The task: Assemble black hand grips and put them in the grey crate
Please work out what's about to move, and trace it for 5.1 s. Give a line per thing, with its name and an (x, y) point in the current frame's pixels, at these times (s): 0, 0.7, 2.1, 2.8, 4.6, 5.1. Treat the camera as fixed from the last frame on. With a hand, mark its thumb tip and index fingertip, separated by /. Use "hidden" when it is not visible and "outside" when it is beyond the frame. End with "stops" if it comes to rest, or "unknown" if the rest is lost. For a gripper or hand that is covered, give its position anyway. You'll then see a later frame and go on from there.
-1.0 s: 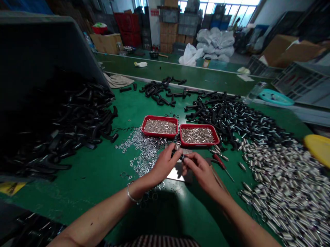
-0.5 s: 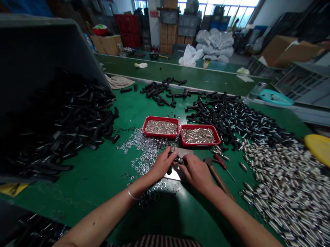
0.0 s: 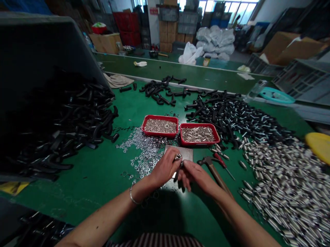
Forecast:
claw hammer with wooden handle: (217, 176) (216, 173) (211, 169) (216, 173) hidden (145, 79)
black grip handle with spring: (178, 167) (182, 163) (182, 164) (189, 168) hidden hidden
left hand: (180, 157)/(181, 158) (195, 153)/(193, 151) (188, 163)/(184, 155) (194, 181)/(187, 157) (128, 123)/(133, 120) (128, 123)/(133, 120)
right hand: (183, 163)/(178, 173) (208, 181)/(204, 180) (216, 180)/(211, 166) (196, 166)/(189, 166) unknown

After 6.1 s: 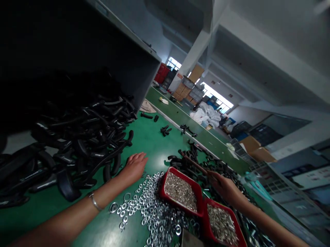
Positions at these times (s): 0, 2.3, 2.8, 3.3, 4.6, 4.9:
claw hammer with wooden handle: (199, 167) outside outside stops
black hooked grip handle: hidden hidden hidden (161, 206) outside outside
bunch of black grip handles: (187, 161) (194, 162) stops
left hand: (141, 164)/(149, 160) (198, 181)/(196, 174) unknown
right hand: (214, 180)/(207, 171) outside unknown

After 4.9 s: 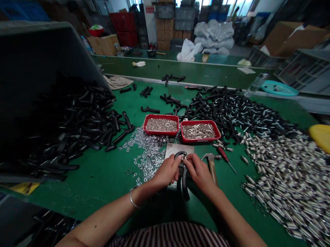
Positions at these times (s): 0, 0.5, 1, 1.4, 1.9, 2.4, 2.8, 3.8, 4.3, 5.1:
claw hammer with wooden handle: (213, 173) (213, 173) (213, 173) (213, 173) (213, 173) (213, 173) (213, 173) (216, 180) (210, 177) (215, 193)
black grip handle with spring: (185, 182) (182, 178) (177, 178) (176, 169) (176, 169) (176, 169) (176, 169) (180, 168) (184, 171) (184, 171)
small metal pin: hidden hidden hidden hidden (196, 127) (193, 141) (184, 149) hidden hidden hidden
left hand: (182, 156)/(181, 164) (177, 158)/(177, 156) (184, 170)/(177, 159) (188, 129)/(187, 130) (190, 130)/(190, 131) (187, 132)/(186, 132) (175, 154)/(175, 156) (178, 169)/(182, 160) (181, 170)/(186, 162) (174, 157)/(174, 144)
right hand: (186, 160)/(186, 162) (187, 160)/(187, 162) (181, 160)/(181, 162) (198, 132)/(199, 132) (198, 129)/(195, 128) (194, 140)/(195, 140) (186, 147)/(187, 149) (214, 180)/(215, 175) (214, 180)/(212, 185) (231, 167)/(232, 171)

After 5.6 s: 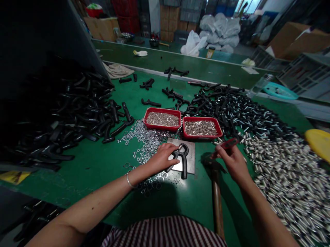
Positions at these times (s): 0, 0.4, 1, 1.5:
red-handled screwdriver: (226, 146) (192, 143) (190, 135) (191, 144)
right hand: (217, 147)/(218, 147) (189, 143)/(190, 143) (192, 131)/(188, 136) (188, 144)/(189, 144)

